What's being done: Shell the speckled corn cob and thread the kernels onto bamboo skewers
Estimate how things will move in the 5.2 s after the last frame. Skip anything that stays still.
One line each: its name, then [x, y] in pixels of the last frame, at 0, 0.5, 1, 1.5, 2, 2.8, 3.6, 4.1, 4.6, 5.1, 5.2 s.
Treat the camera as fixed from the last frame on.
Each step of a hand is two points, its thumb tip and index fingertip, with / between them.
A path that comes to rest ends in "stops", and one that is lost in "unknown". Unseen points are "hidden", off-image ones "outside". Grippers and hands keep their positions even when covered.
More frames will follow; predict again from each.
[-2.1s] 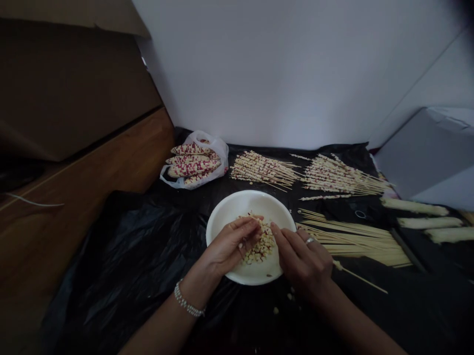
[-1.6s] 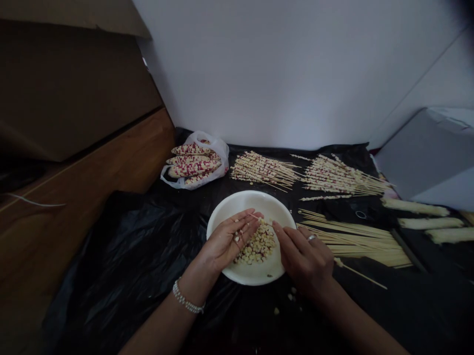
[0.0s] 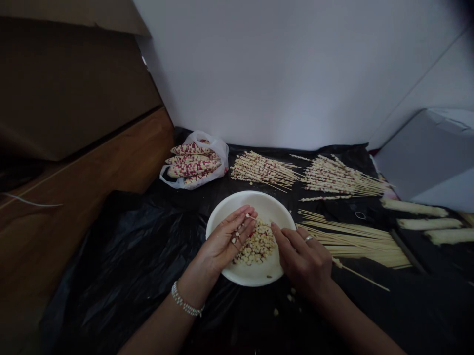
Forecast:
left hand: [247, 218]/[248, 208] [247, 219]/[246, 208] [249, 220]/[248, 209] [245, 215]/[250, 212] [252, 220]/[253, 215] [248, 232]/[253, 211] [246, 218]/[248, 210] stops

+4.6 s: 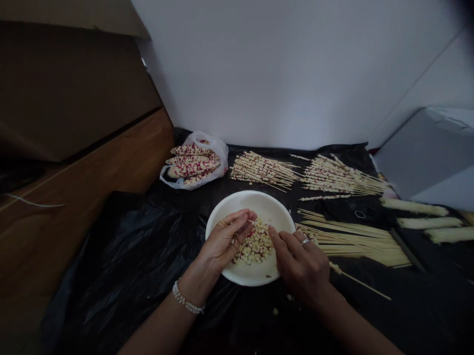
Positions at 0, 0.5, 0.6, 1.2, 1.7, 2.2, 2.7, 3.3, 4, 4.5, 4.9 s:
bamboo skewer with corn kernels: [335, 268] [337, 267] [336, 267] [336, 267] [337, 266] [336, 267] [333, 267] [334, 270] [283, 228] [295, 230] [291, 231]
handful of corn kernels: [235, 239] [236, 237] [237, 237] [236, 238] [238, 237] [237, 238] [238, 238] [238, 240] [223, 219] stops
left hand: [248, 218]/[248, 212] [244, 213]/[248, 211] [247, 216]/[248, 211] [244, 215]/[246, 210] [245, 217]/[246, 211] [246, 217]/[246, 211] [246, 216]/[248, 212] [250, 220]/[251, 215] [222, 206]/[224, 200] [225, 207]/[225, 201] [231, 209]/[231, 203]
right hand: [278, 243]/[270, 228] [281, 240]/[272, 225] [281, 240]/[271, 225] [279, 242]/[271, 227] [280, 242]/[270, 226] [280, 241]/[271, 226] [279, 242]/[271, 226] [279, 243]/[270, 227] [287, 236]/[285, 218] [302, 236]/[298, 241] [295, 236]/[290, 242]

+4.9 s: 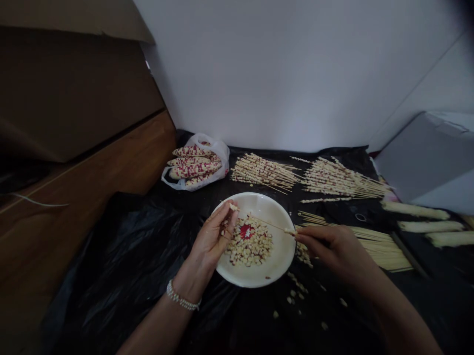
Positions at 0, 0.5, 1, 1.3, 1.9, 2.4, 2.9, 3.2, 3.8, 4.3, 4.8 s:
bamboo skewer with corn kernels: [292, 233] [271, 232] [291, 221] [270, 228] [275, 225] [275, 226] [276, 225] [276, 226] [275, 224] [339, 263] [339, 264]
handful of corn kernels: [225, 224] [243, 243] [229, 233] [248, 244] hidden hidden [242, 233] [240, 231] [239, 234] stops
left hand: [232, 211]/[232, 205] [255, 223]/[257, 220] [237, 211]/[240, 209] [250, 221]/[259, 217] [256, 230]/[261, 216] [264, 266]/[275, 257] [256, 227]/[261, 233] [244, 219]/[251, 213] [244, 219]/[247, 214] [243, 219]/[244, 210] [243, 219]/[244, 210]
right hand: [295, 238]/[291, 244] [278, 238]/[273, 241] [295, 230]/[295, 216] [283, 238]/[273, 222] [287, 235]/[278, 222] [286, 236]/[277, 222] [286, 235]/[278, 221] [286, 235]/[278, 221] [289, 237]/[277, 222] [287, 239]/[274, 222] [286, 240]/[273, 222]

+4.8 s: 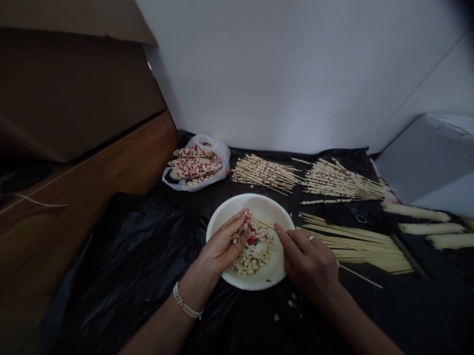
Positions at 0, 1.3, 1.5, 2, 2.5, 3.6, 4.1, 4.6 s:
left hand: [244, 220]/[245, 211] [247, 220]/[247, 214] [251, 221]/[252, 218] [247, 225]/[254, 215] [247, 221]/[251, 214] [245, 220]/[246, 212] stops

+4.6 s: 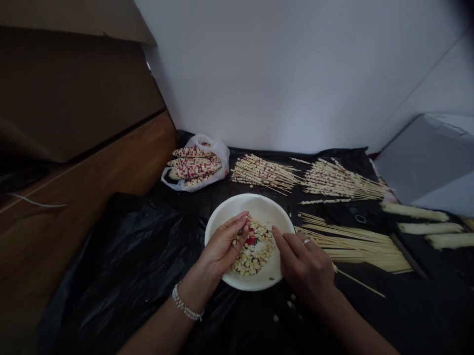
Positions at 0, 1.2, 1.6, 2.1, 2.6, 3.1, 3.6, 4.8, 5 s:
handful of corn kernels: [236, 239] [241, 248] [240, 239] [237, 238] [237, 235] [237, 236] stops
left hand: [246, 221]/[245, 214] [259, 230]/[259, 227] [251, 231]/[254, 217] [244, 218]/[250, 214] [244, 220]/[245, 213] [244, 218]/[244, 211] [244, 219]/[243, 212] [247, 222]/[246, 215] [248, 223]/[247, 216]

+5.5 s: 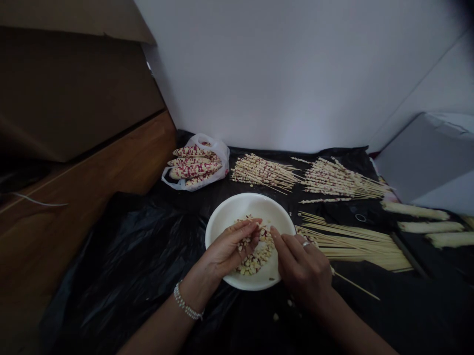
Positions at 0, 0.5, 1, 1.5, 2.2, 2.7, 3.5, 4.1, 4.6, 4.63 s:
handful of corn kernels: [243, 244] [239, 236] [238, 232] [238, 233] [238, 235] [236, 237] [235, 238] [243, 236] [239, 238] [239, 238]
left hand: [253, 226]/[256, 219] [249, 227]/[250, 212] [239, 218]/[249, 212] [242, 219]/[245, 214] [244, 218]/[245, 211] [244, 220]/[242, 212] [246, 220]/[245, 215] [251, 225]/[254, 217] [248, 224]/[249, 214] [248, 223]/[248, 214]

